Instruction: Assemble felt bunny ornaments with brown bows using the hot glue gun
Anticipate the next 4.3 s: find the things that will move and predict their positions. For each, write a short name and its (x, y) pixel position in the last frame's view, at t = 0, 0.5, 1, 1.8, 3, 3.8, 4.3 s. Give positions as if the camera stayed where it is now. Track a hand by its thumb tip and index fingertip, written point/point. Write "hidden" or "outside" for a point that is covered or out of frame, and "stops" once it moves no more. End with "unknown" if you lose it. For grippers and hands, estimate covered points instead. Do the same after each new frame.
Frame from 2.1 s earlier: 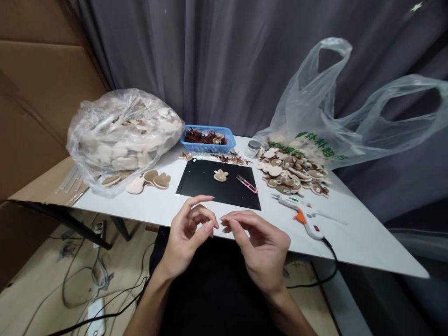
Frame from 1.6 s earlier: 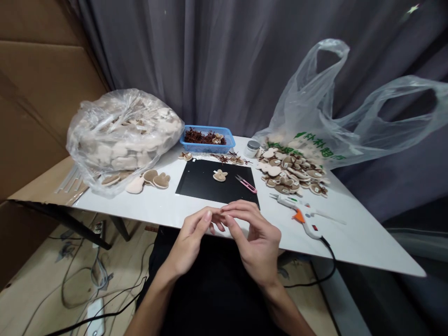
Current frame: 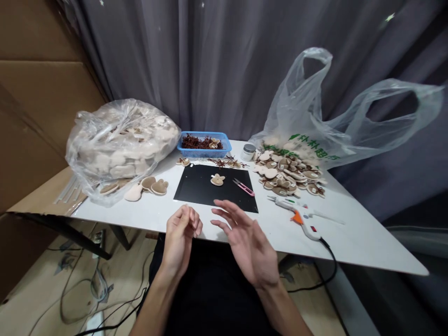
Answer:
left hand: (194, 204)/(193, 223) (199, 210)/(198, 221) (196, 207)/(192, 234) (215, 220)/(218, 234) (213, 224)/(212, 238) (187, 206)/(184, 213) (199, 209)/(201, 200)
right hand: (252, 219)/(225, 203) (292, 210)/(271, 196) (297, 200)/(271, 184) (261, 212)/(233, 200) (253, 207)/(233, 204) (233, 204)/(229, 199) (252, 196)/(236, 189)

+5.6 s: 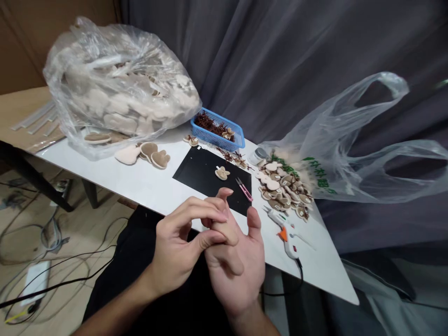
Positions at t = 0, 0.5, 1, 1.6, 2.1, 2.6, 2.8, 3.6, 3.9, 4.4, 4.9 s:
brown felt bunny cutout: (160, 160) (160, 160) (160, 160) (160, 160) (160, 160) (160, 160) (160, 160) (158, 156) (160, 157) (215, 204) (210, 205)
left hand: (227, 234)/(227, 219) (206, 221)/(215, 230) (204, 225)/(219, 227) (227, 241)/(228, 223) (214, 225)/(227, 221) (201, 209)/(208, 197) (183, 190)/(180, 176) (160, 162)/(160, 153) (162, 159)/(165, 160) (209, 213)/(216, 212) (207, 211)/(212, 205)
right hand: (248, 204)/(230, 193) (249, 213)/(222, 197) (248, 216)/(223, 197) (250, 207)/(235, 198) (243, 206)/(233, 202) (249, 208)/(237, 207) (256, 213)/(246, 218) (241, 212)/(232, 220) (243, 216)/(235, 223) (225, 203)/(216, 200) (218, 209)/(206, 205)

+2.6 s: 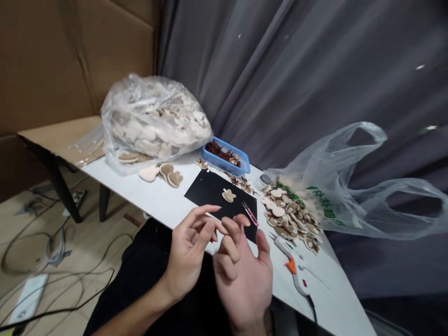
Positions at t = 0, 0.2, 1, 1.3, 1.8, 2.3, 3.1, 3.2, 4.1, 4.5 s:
brown felt bunny cutout: (175, 178) (175, 178) (179, 170) (180, 171) (226, 219) (221, 220) stops
left hand: (220, 217)/(225, 209) (204, 200)/(201, 189) (180, 175)/(180, 167) (182, 173)/(183, 174) (220, 227)/(226, 226) (218, 225)/(222, 220) (213, 222)/(219, 219) (213, 222)/(220, 219) (215, 222)/(222, 221) (217, 220)/(225, 218)
right hand: (259, 223)/(249, 220) (266, 229)/(256, 233) (251, 230)/(241, 237) (253, 233)/(244, 240) (235, 219)/(228, 215) (228, 224)/(218, 219) (225, 224)/(223, 225) (226, 224)/(223, 225) (226, 222)/(229, 227) (225, 221)/(225, 224)

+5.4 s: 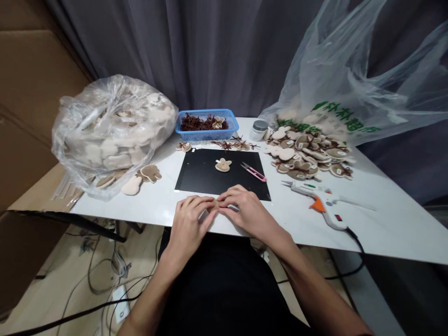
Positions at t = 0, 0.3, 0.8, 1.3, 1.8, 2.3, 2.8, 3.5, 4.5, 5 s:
right hand: (218, 208)/(213, 209) (218, 207)/(215, 212) (218, 207)/(220, 214) (218, 207)/(224, 197) (220, 208)/(228, 200) (221, 209)/(218, 208) (216, 209)/(211, 213) (214, 212)/(212, 216) (215, 209)/(214, 211) (215, 209)/(219, 209)

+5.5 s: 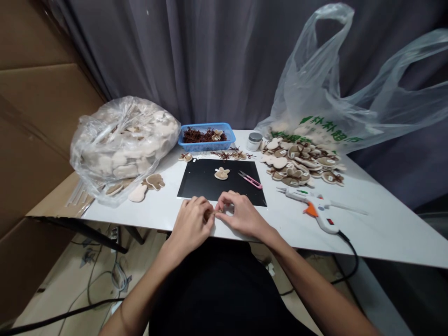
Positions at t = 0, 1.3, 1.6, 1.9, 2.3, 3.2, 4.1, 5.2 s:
brown felt bunny cutout: (209, 215) (197, 206) (197, 208) (195, 209) (198, 209) (198, 206) (196, 206) (201, 204)
thin silver thread: hidden hidden hidden hidden hidden (259, 159) (259, 141) (252, 186)
left hand: (212, 214)/(214, 218) (196, 206)/(198, 210) (196, 208)/(199, 211) (195, 207)/(198, 211) (196, 209)/(199, 212) (197, 207)/(198, 207) (196, 206)/(199, 207) (202, 204)/(202, 207)
right hand: (217, 213)/(220, 213) (241, 142)/(242, 136) (234, 143)/(235, 138) (226, 141)/(228, 136) (228, 126)/(229, 123) (259, 160)/(260, 166) (263, 129)/(260, 135) (252, 194)/(263, 201)

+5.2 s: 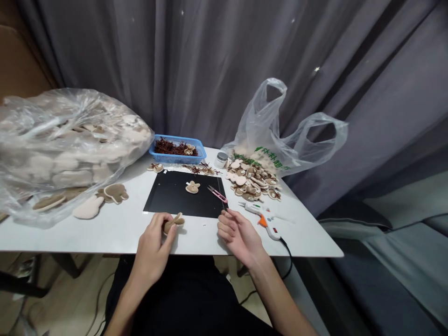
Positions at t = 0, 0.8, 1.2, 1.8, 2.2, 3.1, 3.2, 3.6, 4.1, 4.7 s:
brown felt bunny cutout: (174, 222) (176, 225) (175, 225) (203, 211) (219, 189) (218, 188) (217, 186) (215, 186) (216, 190) (213, 184)
thin silver thread: (223, 203) (215, 201) (218, 198) (215, 206) (221, 198) (218, 178) (218, 179) (215, 195) (219, 179) (212, 190)
left hand: (175, 222)/(174, 224) (178, 224)/(175, 227) (177, 223)/(175, 227) (202, 209)/(201, 213) (218, 190)/(218, 191) (215, 189)/(217, 190) (216, 188)/(217, 188) (213, 186)/(215, 186) (214, 189)/(217, 191) (212, 183)/(212, 184)
right hand: (224, 211)/(232, 217) (209, 211)/(204, 213) (217, 206)/(210, 205) (216, 209)/(212, 216) (222, 207)/(225, 219) (221, 176)/(220, 184) (221, 180)/(220, 188) (222, 202)/(218, 211) (225, 177)/(221, 184) (218, 195)/(213, 202)

